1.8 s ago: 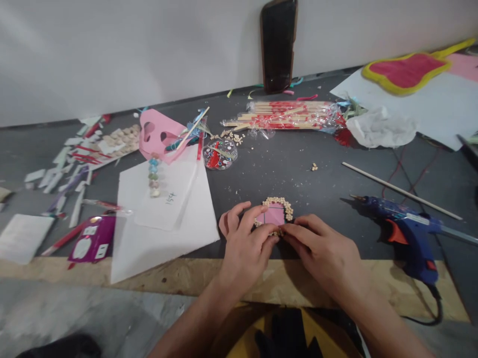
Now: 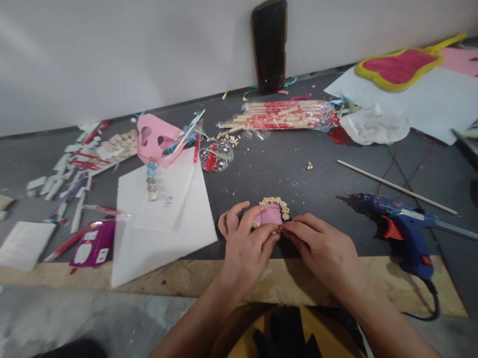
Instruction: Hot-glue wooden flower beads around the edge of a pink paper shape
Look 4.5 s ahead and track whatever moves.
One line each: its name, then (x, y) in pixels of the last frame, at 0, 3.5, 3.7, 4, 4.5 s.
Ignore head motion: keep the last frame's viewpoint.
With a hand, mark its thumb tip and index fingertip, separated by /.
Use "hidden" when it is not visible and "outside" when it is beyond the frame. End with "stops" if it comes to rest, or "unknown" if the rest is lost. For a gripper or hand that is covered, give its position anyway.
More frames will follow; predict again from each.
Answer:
blue hot glue gun: (401, 221) (401, 221) (403, 217) (430, 222) (416, 262)
wooden flower bead: hidden (240, 179) (258, 217) (239, 228) (241, 239)
left hand: (274, 231)/(277, 228) (240, 180)/(240, 176) (255, 217)/(253, 212) (235, 228)/(234, 217) (242, 241)/(242, 230)
right hand: (291, 229)/(281, 227) (412, 250)/(419, 243) (396, 234)/(407, 234) (422, 243)/(424, 234) (402, 270)/(372, 263)

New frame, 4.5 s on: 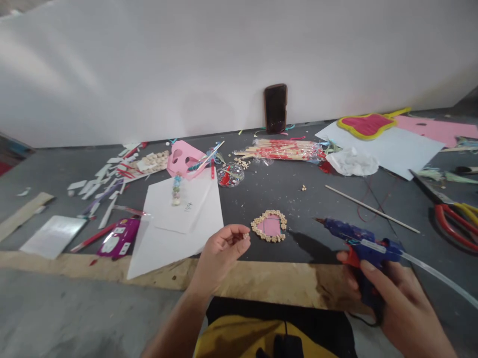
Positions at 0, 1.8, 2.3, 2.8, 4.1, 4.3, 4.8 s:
blue hot glue gun: (367, 250) hidden hidden hidden (371, 217) stops
wooden flower bead: (247, 237) (243, 203) (221, 155) (229, 154) (252, 165) (268, 172) (298, 235)
left hand: (248, 237)/(248, 232) (241, 202)/(243, 197) (222, 151)/(220, 150) (226, 151)/(227, 149) (246, 164)/(249, 158) (250, 172)/(253, 166) (245, 190)/(251, 177)

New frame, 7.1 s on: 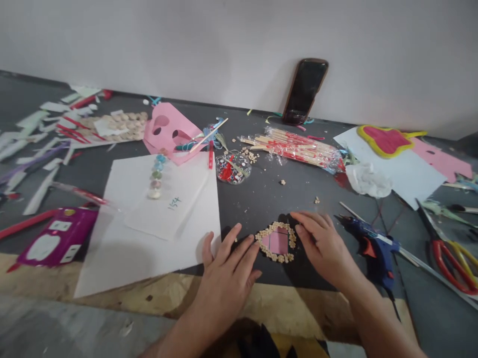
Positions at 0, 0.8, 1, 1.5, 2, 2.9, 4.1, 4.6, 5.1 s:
left hand: (256, 263)/(259, 246) (262, 269)/(262, 247) (262, 269)/(262, 248) (264, 274)/(264, 250) (270, 287)/(269, 255) (268, 287)/(269, 254) (268, 286)/(269, 255) (274, 287)/(277, 261) (274, 285)/(277, 260)
right hand: (299, 225)/(290, 215) (294, 232)/(286, 220) (294, 233)/(285, 223) (295, 234)/(287, 221) (310, 257)/(301, 243) (293, 261)/(285, 255) (292, 262)/(285, 249) (293, 261)/(284, 258) (292, 261)/(282, 257)

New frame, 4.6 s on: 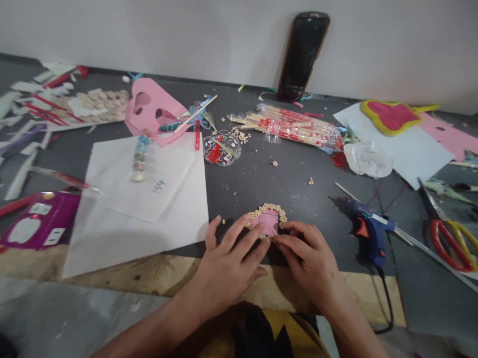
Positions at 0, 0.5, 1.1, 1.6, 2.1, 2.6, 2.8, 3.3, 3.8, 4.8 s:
blue hot glue gun: (371, 224) (371, 224) (371, 224) (371, 224) (374, 225) (360, 286) (337, 296) (321, 297) (320, 295) hidden
left hand: (263, 266)/(268, 241) (263, 265)/(267, 241) (265, 250)/(268, 237) (274, 239)/(271, 240) (266, 251)/(269, 243) (267, 276)/(270, 242) stops
right hand: (284, 242)/(274, 239) (283, 241)/(272, 238) (292, 244)/(288, 231) (378, 246)/(383, 234) (373, 238)/(378, 235) (335, 291)/(333, 282) (320, 306)/(322, 283) (306, 304)/(311, 289) (305, 301)/(314, 288) unknown

